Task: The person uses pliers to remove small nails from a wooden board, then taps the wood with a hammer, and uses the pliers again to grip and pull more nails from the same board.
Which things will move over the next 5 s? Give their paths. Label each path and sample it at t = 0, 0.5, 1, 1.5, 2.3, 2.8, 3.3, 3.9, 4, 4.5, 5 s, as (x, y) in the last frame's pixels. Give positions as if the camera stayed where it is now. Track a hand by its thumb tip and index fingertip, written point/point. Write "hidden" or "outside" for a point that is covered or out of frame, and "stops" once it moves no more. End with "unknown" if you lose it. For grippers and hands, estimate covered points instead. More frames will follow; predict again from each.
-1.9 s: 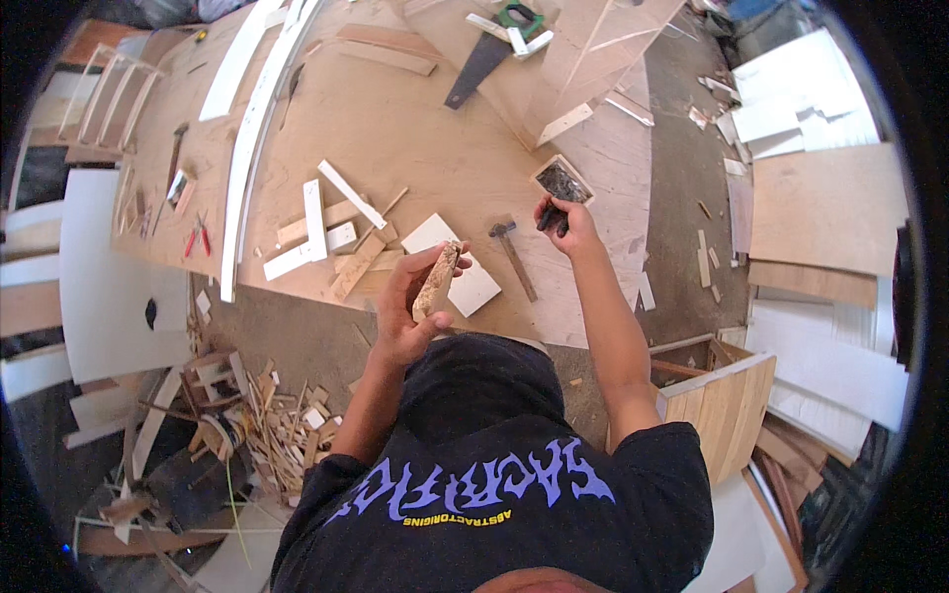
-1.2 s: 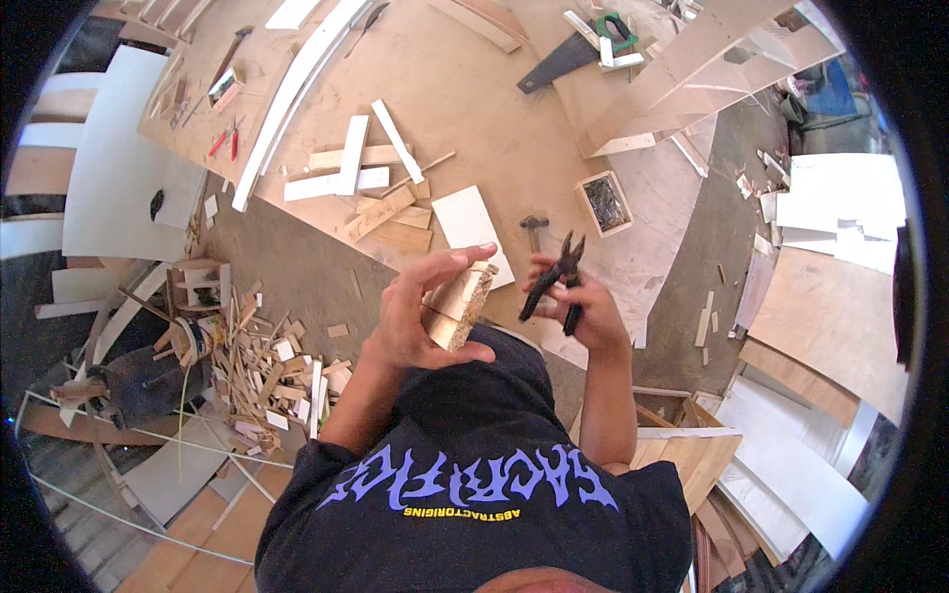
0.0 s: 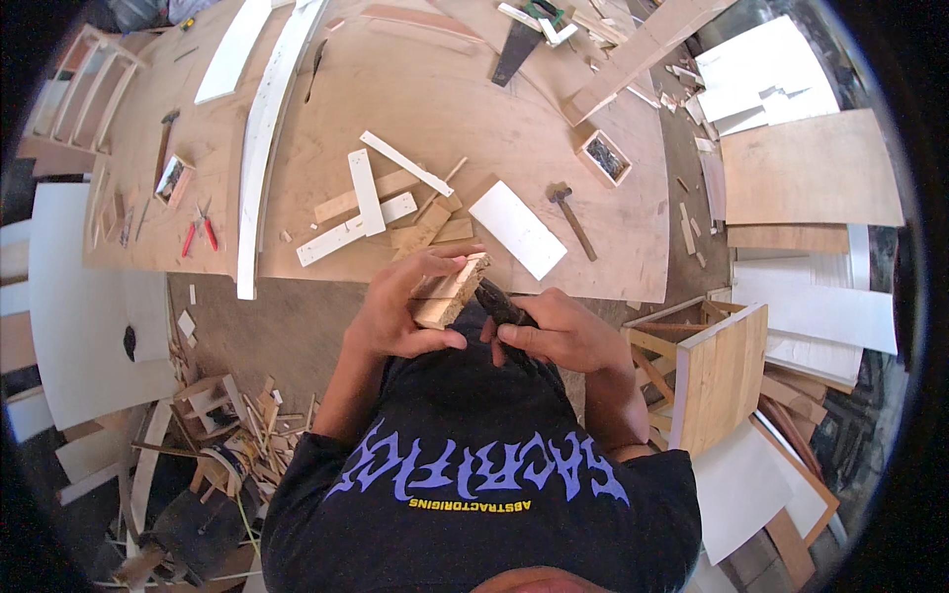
wooden board: (448, 292) (444, 286) (432, 276) (303, 205) (507, 222) (485, 264) (425, 278) (397, 262) (392, 252) (367, 234) (354, 213)
black pliers: (503, 308) (493, 314) (496, 314) (518, 316) (599, 204) (603, 192) (579, 237) (526, 248) (524, 248) (505, 235) (494, 215)
left hand: (468, 352)/(462, 262) (458, 336)/(453, 261) (461, 319)/(445, 244) (284, 197)/(292, 180) (451, 169)/(486, 159) (388, 244)/(421, 198) (295, 305)/(325, 229) (302, 247)/(322, 240) (320, 241)/(326, 234) (330, 247)/(322, 228) (286, 234)/(291, 211)
right hand: (498, 332)/(496, 338) (484, 337)/(481, 352) (475, 328)/(479, 350) (500, 328)/(512, 340) (592, 183)/(593, 195) (607, 181)/(587, 174) (566, 247)/(553, 232) (501, 251)/(503, 244) (495, 254)/(500, 245) (479, 239)/(485, 231) (470, 219)/(474, 211)

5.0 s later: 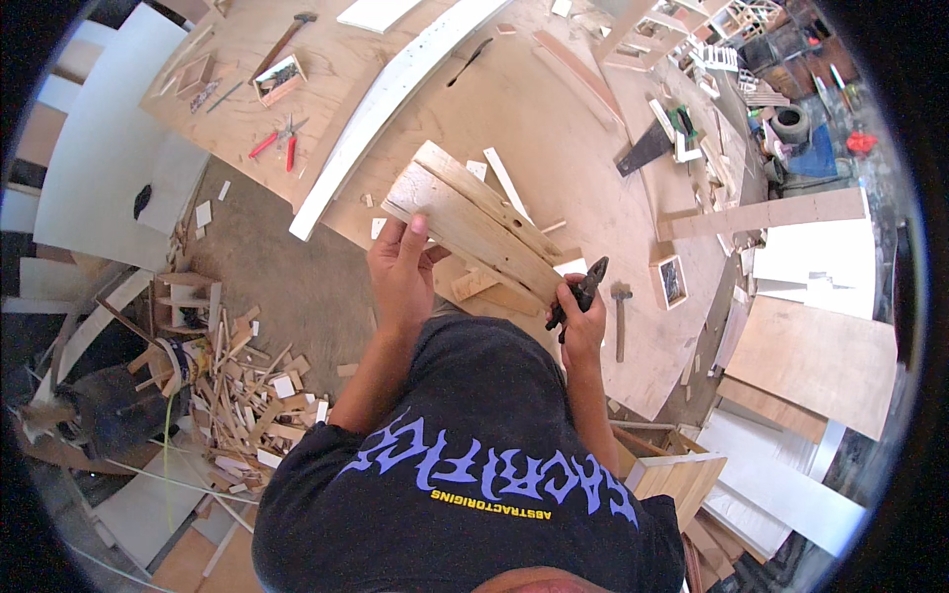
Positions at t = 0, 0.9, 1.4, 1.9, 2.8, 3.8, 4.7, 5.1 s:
wooden board: (474, 230) (531, 249) (530, 283) (582, 353) (651, 422) (669, 413) (665, 392) (659, 366)
black pliers: (580, 294) (579, 315) (556, 382) (615, 366) (700, 445) (711, 437) (736, 429) (719, 375)
left hand: (414, 216)/(425, 196) (509, 269)/(492, 226) (557, 294)/(492, 208) (593, 330)/(570, 276) (661, 440)/(656, 366) (681, 418)/(691, 382) (673, 395)/(665, 362) (670, 355)/(662, 326)
right hand: (559, 287)/(564, 280) (569, 301)/(563, 294) (546, 336)/(525, 342) (590, 365)/(586, 331) (655, 422)/(665, 391) (666, 415)/(692, 384) (697, 424)/(688, 414) (687, 371)/(679, 361)

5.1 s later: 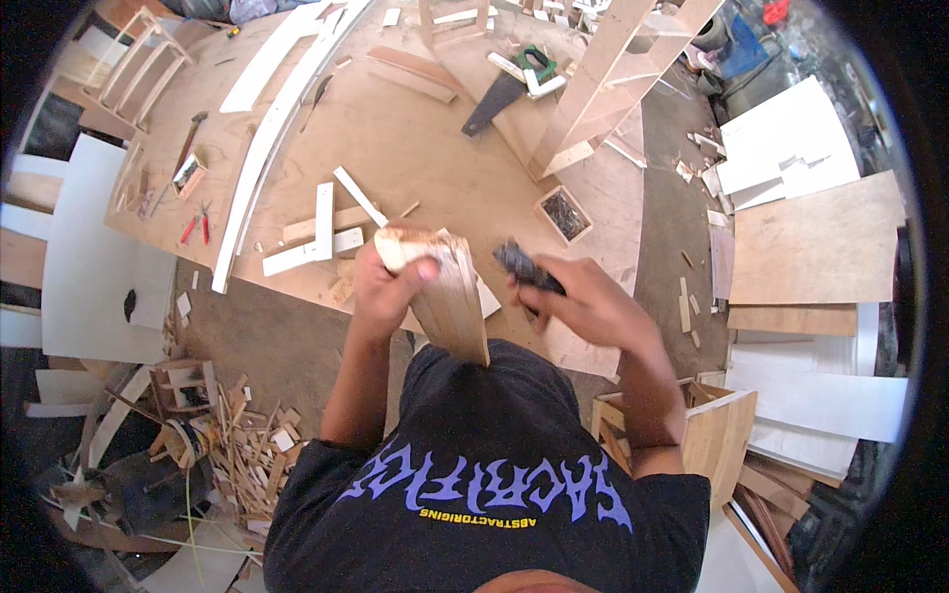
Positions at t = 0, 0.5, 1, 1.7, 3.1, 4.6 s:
wooden board: (442, 289) (421, 288) (448, 270) (458, 272) (451, 272) (451, 285)
black pliers: (526, 271) (500, 277) (497, 295) stops
ball-peen hammer with wooden handle: (513, 274) (513, 274) (518, 271) (497, 264) (487, 255) (519, 208)
left hand: (433, 269)/(438, 245) (427, 288)/(420, 263) (441, 289)/(434, 255) (449, 287)/(444, 277) (449, 290)/(436, 277) (437, 273)/(436, 259)
right hand: (528, 291)/(521, 283) (501, 286)/(505, 272) (518, 278)/(527, 270) (501, 274)/(499, 255) (492, 264)/(491, 248) (487, 244)/(488, 229)

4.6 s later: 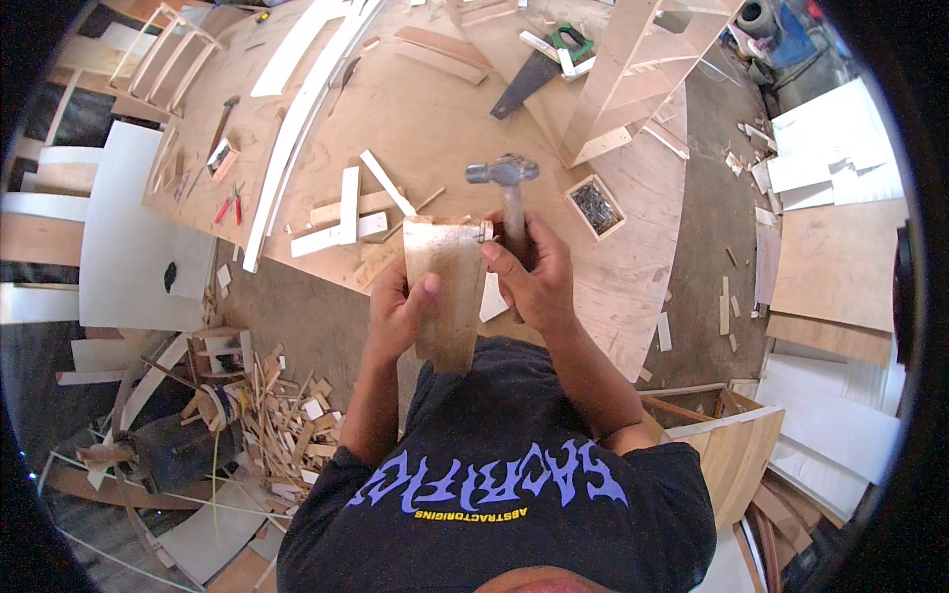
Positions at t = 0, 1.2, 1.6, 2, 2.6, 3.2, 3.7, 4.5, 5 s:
wooden board: (448, 286) (459, 284) (455, 284) (451, 283) (454, 263) (442, 280) (466, 284) stops
ball-peen hammer with wooden handle: (512, 212) (523, 210) (523, 215) (512, 217) (508, 207) (477, 231) (488, 233) (480, 231) (488, 222)
left hand: (434, 274)/(439, 256) (447, 234)/(456, 234) (448, 233)/(455, 232) (443, 232)/(451, 230) (467, 239)/(472, 231) (445, 238)/(443, 246) (468, 241)/(460, 253) stops
right hand: (484, 246)/(490, 228) (493, 229)/(490, 227) (503, 227)/(497, 225) (499, 232)/(494, 226) (507, 205)/(502, 199) (515, 235)/(513, 248) (522, 258)/(527, 263) (513, 257)/(514, 250) (521, 253)/(524, 247)

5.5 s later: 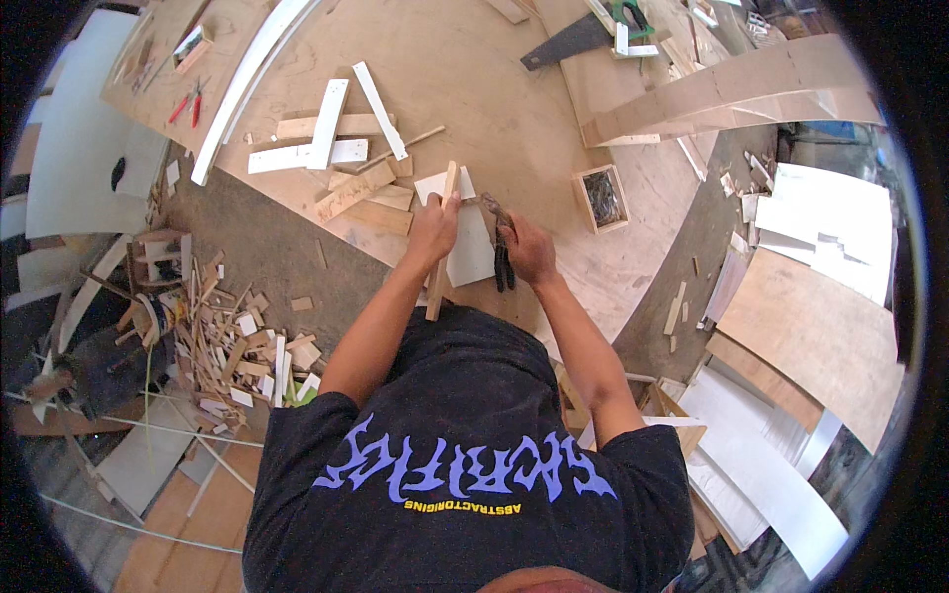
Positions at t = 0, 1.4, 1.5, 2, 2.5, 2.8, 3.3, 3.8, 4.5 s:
wooden board: (442, 240) (441, 234) (443, 228) (404, 259) (347, 176) (324, 152) (305, 126) (252, 113) (222, 112)
black pliers: (503, 259) (503, 259) (503, 259) (503, 259) (503, 259) (503, 259) (517, 250) (393, 190) (212, 158)
ball-peen hammer with wooden handle: (501, 218) (521, 256) (536, 268) (510, 353) (386, 171) (343, 154) (296, 158) stops
left hand: (455, 193)/(440, 205) (440, 188)/(442, 193) (438, 183)/(459, 198) (382, 192)/(421, 192) (333, 116)/(352, 112) (320, 105)/(323, 73) (310, 86)/(335, 55) (273, 109)/(268, 52) (247, 120)/(235, 66)
right hand: (503, 224)/(506, 213) (521, 231)/(525, 232) (525, 233)/(530, 234) (453, 243)/(489, 219) (435, 196)/(456, 182) (423, 206)/(439, 185) (509, 251)/(532, 262) (407, 189)/(426, 172) (236, 182)/(258, 178)

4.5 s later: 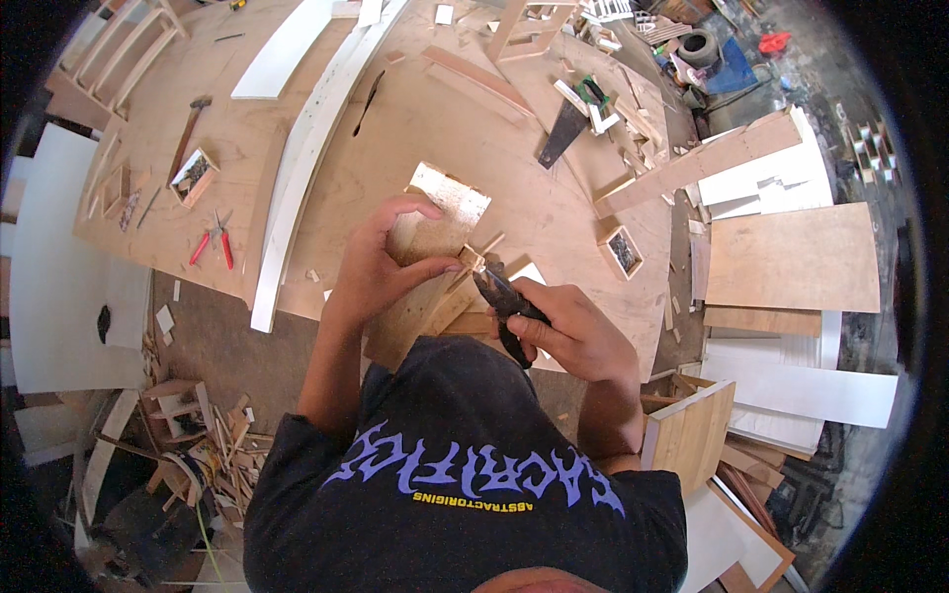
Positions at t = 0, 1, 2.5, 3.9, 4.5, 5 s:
wooden board: (423, 259) (399, 261) (428, 279) (454, 285) (440, 277) (431, 276)
black pliers: (507, 307) (525, 321) (513, 313) (519, 328) (514, 317) (514, 315)
left hand: (454, 266)/(436, 213) (422, 228)/(404, 191) (454, 297)/(444, 241) (483, 324)/(477, 296) (476, 315)/(463, 288) (466, 312)/(453, 289)
right hand: (510, 323)/(503, 316) (527, 318)/(507, 325) (501, 361)/(510, 331) (520, 336)/(543, 326) (534, 326)/(542, 310) (532, 325)/(538, 311)

